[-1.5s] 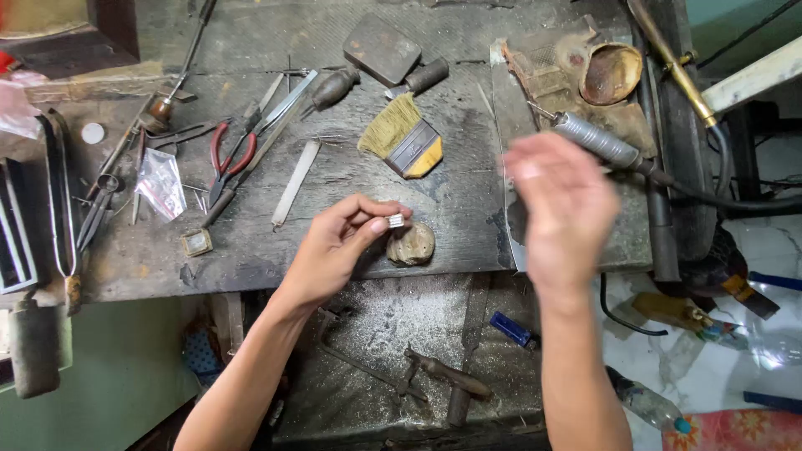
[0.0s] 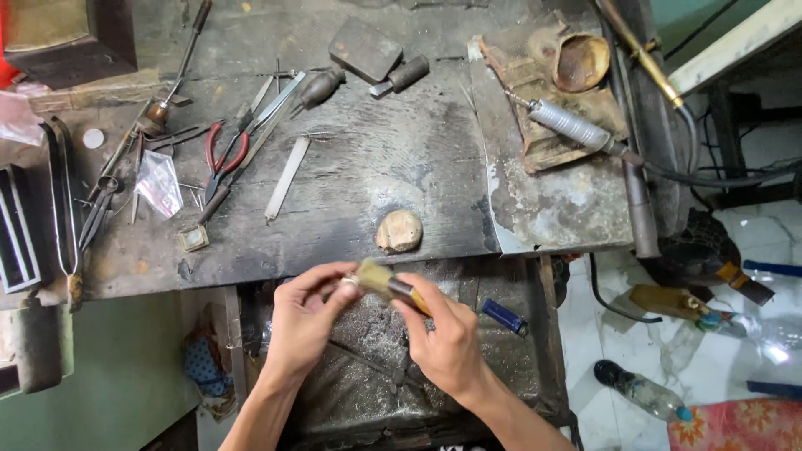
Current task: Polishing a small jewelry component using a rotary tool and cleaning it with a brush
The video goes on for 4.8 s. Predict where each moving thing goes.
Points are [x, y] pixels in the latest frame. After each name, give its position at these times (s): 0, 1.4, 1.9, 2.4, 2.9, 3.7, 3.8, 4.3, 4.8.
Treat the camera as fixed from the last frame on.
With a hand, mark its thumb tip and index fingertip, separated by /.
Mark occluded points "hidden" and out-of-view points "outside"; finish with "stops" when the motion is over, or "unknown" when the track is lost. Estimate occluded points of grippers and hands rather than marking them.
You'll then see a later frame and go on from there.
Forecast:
small silver ring: [350, 282] [353, 309] [362, 308] [351, 295] [337, 288] [342, 295] [342, 295] [358, 298] [387, 288]
yellow-handled paintbrush: [391, 286] [465, 228] [492, 217] [417, 282] [351, 189] [325, 188] [328, 225] [373, 299] [455, 274]
left hand: [357, 290]/[356, 267] [361, 317]/[361, 303] [369, 319]/[367, 301] [360, 303]/[356, 287] [344, 292]/[341, 285] [351, 298]/[347, 289] [352, 297]/[348, 288] [358, 304]/[356, 306] [388, 293]/[382, 292]
right hand: [398, 301]/[404, 278] [501, 233]/[452, 218] [516, 232]/[495, 207] [446, 291]/[417, 283] [354, 217]/[330, 177] [354, 191]/[324, 170] [350, 236]/[331, 228] [380, 323]/[387, 290] [449, 285]/[471, 269]

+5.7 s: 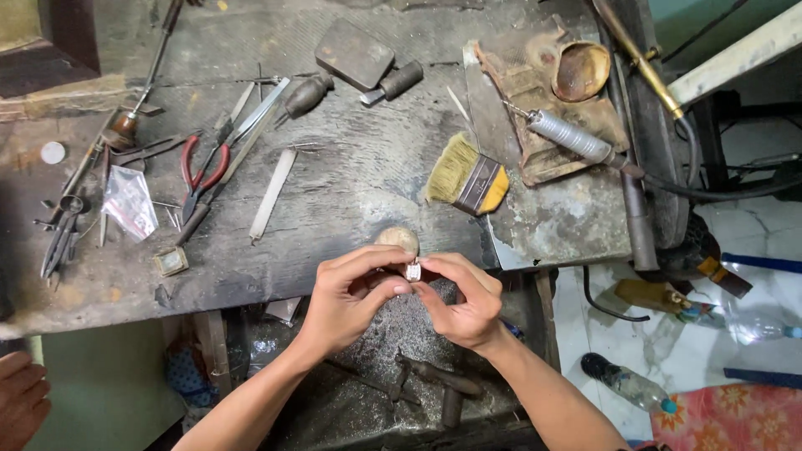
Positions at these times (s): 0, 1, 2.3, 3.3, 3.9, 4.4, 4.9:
small silver ring: [412, 272] [403, 273] [393, 238] [401, 227] stops
silver rotary tool handpiece: [571, 138] [571, 138] [563, 226] [493, 254] [487, 258] stops
left hand: [408, 281]/[410, 259] [408, 279]/[407, 259] [392, 244]/[392, 226] [389, 230]/[402, 225] stops
right hand: [410, 282]/[420, 264] [416, 274]/[416, 271] [527, 216]/[586, 226] [469, 257]/[503, 244] [464, 258]/[499, 251] stops

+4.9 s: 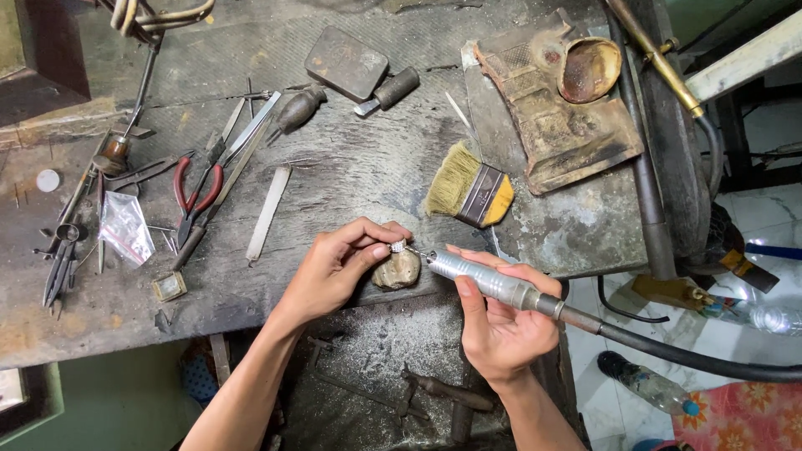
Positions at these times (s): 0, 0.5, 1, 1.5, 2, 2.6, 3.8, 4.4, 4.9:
silver rotary tool handpiece: [485, 279] [483, 277] [485, 275] [488, 276] [486, 275] [485, 275] [481, 277] [488, 283] [512, 280]
right hand: [464, 281]/[500, 273] [454, 277]/[487, 266] [456, 274]/[487, 261] [454, 275]/[484, 261] [450, 271]/[480, 257] [446, 272]/[473, 256] [431, 270]/[461, 253] [439, 272]/[462, 257] [482, 275]/[516, 264]

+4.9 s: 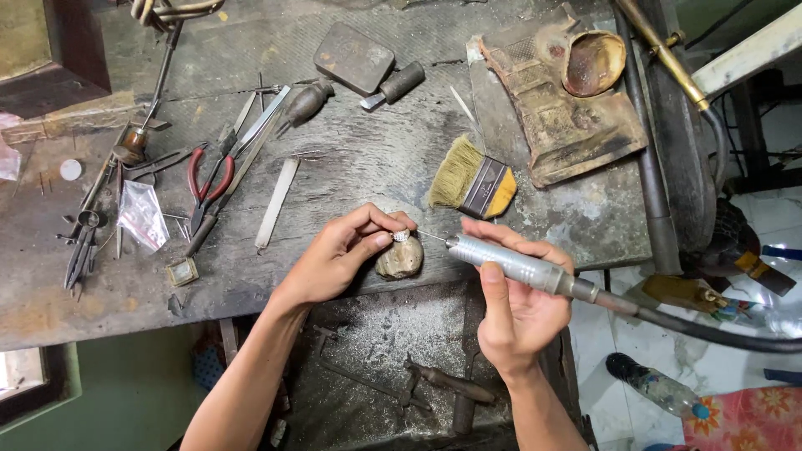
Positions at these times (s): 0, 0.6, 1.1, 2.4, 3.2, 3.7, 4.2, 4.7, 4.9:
silver rotary tool handpiece: [508, 263] [490, 266] [486, 262] [481, 262] [480, 260] [480, 261] [480, 260] [531, 260] [529, 257]
right hand: [481, 261]/[514, 251] [463, 264]/[492, 254] [453, 259]/[482, 249] [444, 255]/[469, 242] [435, 255]/[456, 237] [436, 254]/[456, 237] [429, 252]/[447, 235] [486, 253]/[543, 237] [500, 259]/[542, 237]

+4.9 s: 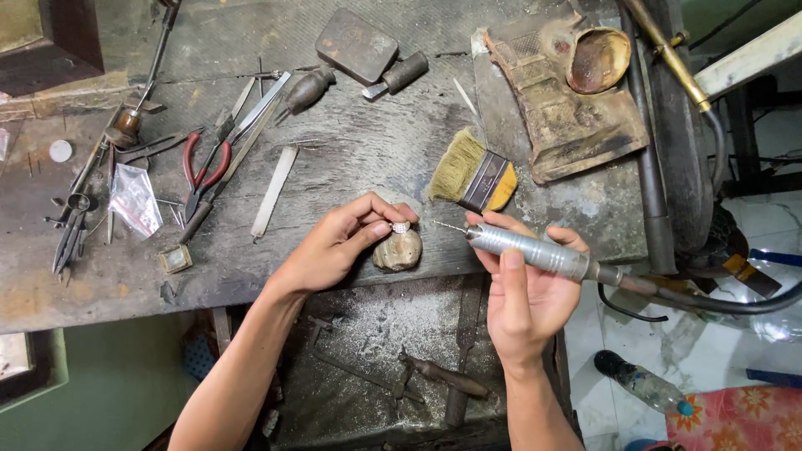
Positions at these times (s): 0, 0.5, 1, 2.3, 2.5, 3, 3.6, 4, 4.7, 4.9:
silver rotary tool handpiece: [530, 252] [492, 265] [482, 263] [485, 277] [482, 274] [478, 276] [472, 271] [473, 264] [527, 282] [538, 291]
right hand: [501, 253]/[543, 232] [459, 259]/[488, 250] [450, 258]/[482, 248] [457, 270]/[489, 267] [448, 261]/[483, 256] [444, 264]/[479, 260] [434, 260]/[461, 253] [429, 252]/[459, 244] [477, 272]/[514, 259] [498, 283]/[538, 277]

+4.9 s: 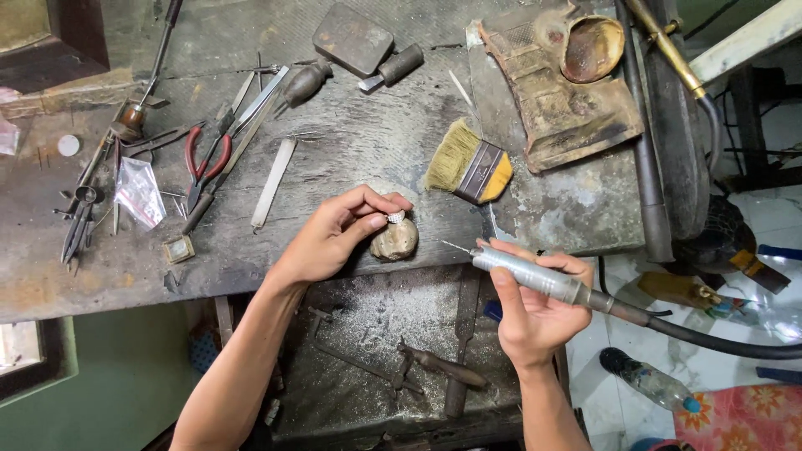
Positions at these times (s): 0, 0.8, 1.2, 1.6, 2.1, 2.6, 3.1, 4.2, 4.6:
small silver ring: [396, 217] [374, 208] [345, 220] [345, 219] [345, 219] [345, 219] [345, 219] [397, 215] [398, 217]
silver rotary tool handpiece: [529, 274] [522, 277] [519, 279] [516, 281] [512, 285] [481, 297] [488, 289] [483, 239] [478, 238]
white wax stick: [273, 183] [273, 183] [273, 183] [273, 183] [283, 179] [389, 277] [282, 211] [223, 187] [223, 187]
left hand: [384, 220]/[398, 211] [364, 220]/[357, 202] [343, 239]/[345, 209] [372, 331]/[370, 290] [275, 215]/[273, 211] [380, 303]/[387, 304] [280, 242]/[273, 228] [388, 216]/[403, 207] [387, 217]/[401, 213]
right hand: [489, 266]/[529, 261] [491, 274]/[528, 266] [489, 277]/[526, 270] [488, 280]/[526, 271] [482, 290]/[517, 275] [458, 306]/[483, 285] [467, 297]/[502, 275] [472, 238]/[496, 229] [461, 238]/[485, 227]

